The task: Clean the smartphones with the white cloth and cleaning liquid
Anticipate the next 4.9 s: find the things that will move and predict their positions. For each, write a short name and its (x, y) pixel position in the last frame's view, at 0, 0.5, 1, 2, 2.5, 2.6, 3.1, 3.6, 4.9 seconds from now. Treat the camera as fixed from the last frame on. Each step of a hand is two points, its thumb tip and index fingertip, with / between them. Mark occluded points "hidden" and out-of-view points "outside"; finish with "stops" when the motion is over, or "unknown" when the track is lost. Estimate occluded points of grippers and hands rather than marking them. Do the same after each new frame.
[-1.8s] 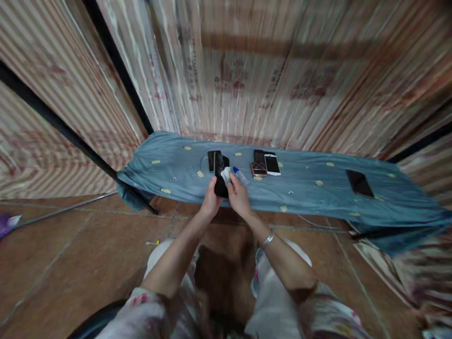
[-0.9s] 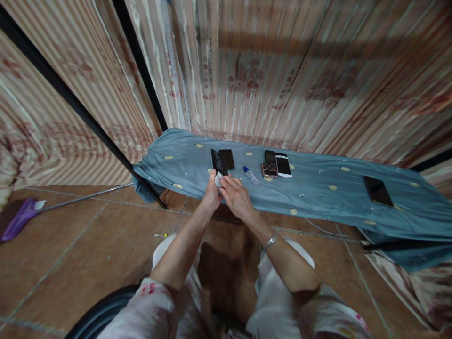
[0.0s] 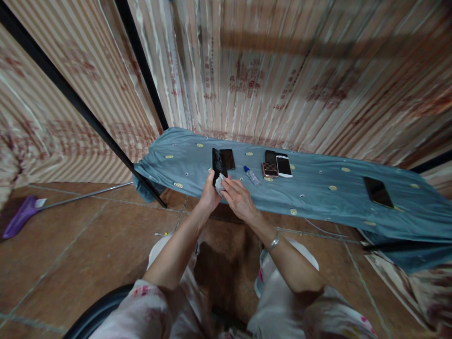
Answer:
blue-purple gradient smartphone: (219, 168) (225, 170) (233, 181) (239, 183) (233, 174) (232, 173) (222, 169) (219, 169) (227, 173)
small white cloth: (220, 183) (218, 176) (229, 170) (246, 168) (237, 171) (235, 172) (227, 179) (225, 189) (226, 195)
left hand: (213, 169)/(226, 175) (212, 171)/(226, 176) (230, 179)/(234, 179) (238, 182)/(244, 189) (229, 176)/(235, 176) (227, 176)/(233, 176) (216, 171)/(224, 170) (211, 168)/(225, 172) (224, 174)/(229, 178)
right hand: (222, 191)/(217, 180) (222, 192)/(214, 180) (233, 181)/(226, 168) (246, 170)/(244, 162) unknown

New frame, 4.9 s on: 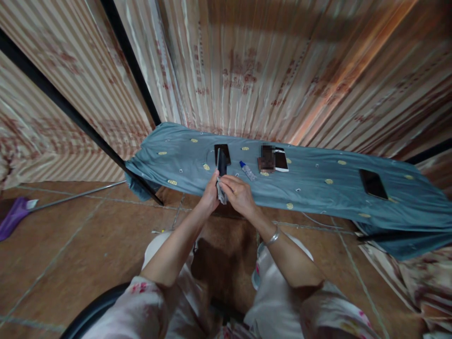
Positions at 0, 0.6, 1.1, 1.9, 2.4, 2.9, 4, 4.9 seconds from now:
blue-purple gradient smartphone: (222, 169) (224, 169) (226, 181) (227, 184) (223, 174) (226, 171) (221, 171) (219, 169)
small white cloth: (221, 192) (218, 178) (225, 174) (227, 172) (229, 167) (221, 170) (224, 173) (222, 177)
left hand: (218, 170)/(224, 174) (208, 165)/(224, 174) (214, 172)/(232, 171) (225, 175)/(233, 176) (218, 173)/(225, 171) (213, 172)/(223, 169) (213, 171)/(220, 171) (211, 171)/(218, 170)
right hand: (220, 183)/(214, 181) (220, 187)/(211, 177) (228, 179)/(219, 169) (232, 177)/(225, 163) (231, 178)/(227, 164) (221, 185)/(214, 172) (226, 185)/(217, 173) (226, 186)/(217, 174)

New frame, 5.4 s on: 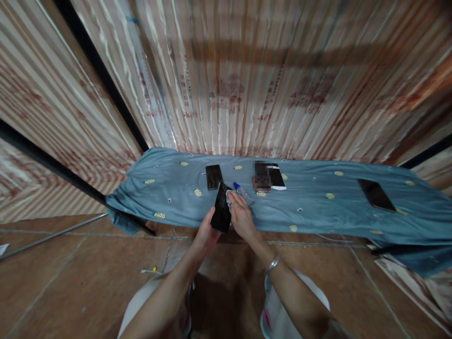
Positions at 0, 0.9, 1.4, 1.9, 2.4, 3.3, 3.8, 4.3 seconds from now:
blue-purple gradient smartphone: (222, 207) (227, 221) (218, 203) (213, 201) (220, 207) (219, 203) (224, 203) (226, 214)
small white cloth: (230, 197) (229, 193) (211, 206) (210, 209) (225, 197) (212, 205) (218, 200) (227, 193)
left hand: (215, 208)/(225, 205) (222, 212)/(233, 217) (205, 204)/(222, 203) (200, 200)/(222, 200) (214, 206)/(221, 201) (204, 202)/(220, 202) (211, 203)/(221, 202) (224, 209)/(228, 209)
right hand: (233, 205)/(226, 193) (234, 202)/(226, 190) (213, 225)/(202, 209) (215, 223)/(204, 209) (226, 206)/(221, 192) (217, 222)/(205, 207) (220, 217)/(209, 207) (229, 207)/(220, 194)

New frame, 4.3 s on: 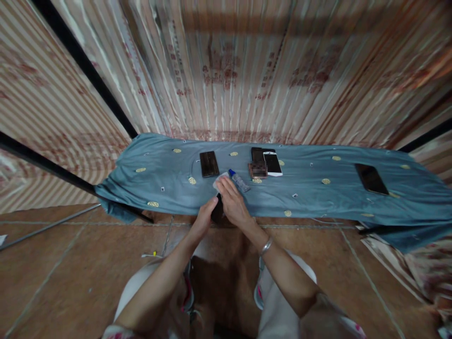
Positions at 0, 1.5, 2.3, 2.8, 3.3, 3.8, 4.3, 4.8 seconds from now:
blue-purple gradient smartphone: (220, 202) (208, 188) (208, 190) (210, 192) (207, 188) (205, 197) (216, 207) (223, 198)
small white cloth: (220, 181) (214, 207) (226, 205) (222, 217) (222, 207) (223, 198) (212, 193) hidden
left hand: (217, 197)/(222, 196) (202, 189)/(208, 191) (206, 185)/(213, 185) (218, 196)/(208, 178) (216, 196)/(204, 179) (199, 189)/(208, 191) (208, 200)/(220, 195) (226, 207)/(224, 195)
right hand: (223, 194)/(213, 181) (211, 205)/(209, 197) (222, 204)/(219, 199) (217, 209)/(216, 213) unknown

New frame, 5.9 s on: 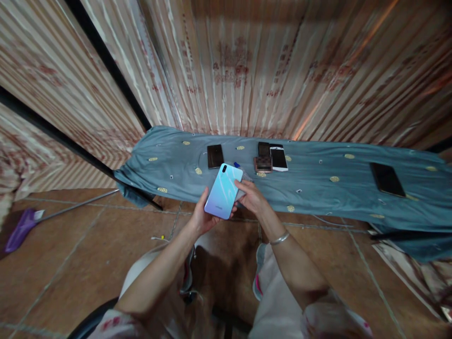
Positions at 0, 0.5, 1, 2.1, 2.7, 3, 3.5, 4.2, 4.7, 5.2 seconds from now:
blue-purple gradient smartphone: (224, 191) (225, 193) (222, 194) (223, 199) (222, 196) (224, 198) (226, 198) (230, 198) stops
small white cloth: (240, 193) (243, 180) (229, 173) (220, 179) (214, 183) (222, 178) (223, 178) (231, 177) (231, 176) (231, 172)
left hand: (208, 189)/(233, 196) (213, 192)/(233, 197) (212, 192)/(229, 195) (216, 195)/(230, 197) (215, 192)/(227, 191) (219, 195)/(230, 195) (220, 195)/(231, 195) (227, 193)/(235, 201) stops
right hand: (233, 181)/(232, 184) (240, 176)/(238, 173) (229, 181)/(225, 169) (227, 188)/(219, 178) (223, 194)/(213, 183) (228, 188)/(221, 176) (229, 188)/(221, 177) (234, 179)/(232, 171) (233, 178)/(231, 171) (232, 175)/(228, 169)

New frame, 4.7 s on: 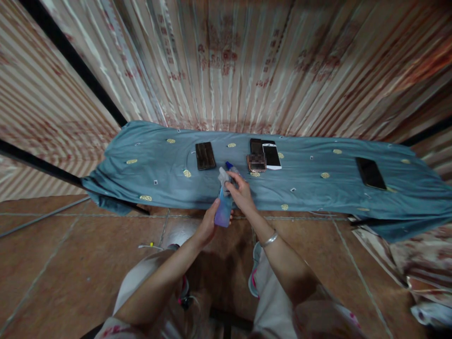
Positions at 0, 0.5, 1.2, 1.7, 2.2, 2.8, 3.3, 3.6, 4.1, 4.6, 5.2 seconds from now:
blue-purple gradient smartphone: (224, 202) (223, 202) (223, 196) (213, 188) (202, 184) (188, 180) (201, 189) (209, 193) (210, 196) (209, 199) (208, 204)
small white cloth: (224, 179) (224, 175) (231, 175) (216, 180) (190, 199) (194, 198) (205, 187) (206, 182) (206, 183) (195, 189) (208, 178)
left hand: (220, 198)/(229, 204) (218, 198)/(228, 205) (214, 195)/(230, 201) (201, 187)/(218, 184) unknown
right hand: (226, 182)/(224, 174) (225, 178)/(220, 171) (231, 175)/(227, 181) (220, 190)/(215, 176) (198, 211)/(186, 200) (200, 204)/(189, 196) (209, 191)/(202, 181) (213, 189)/(205, 176) (214, 191)/(206, 177) (205, 200)/(195, 185) (215, 185)/(210, 169)

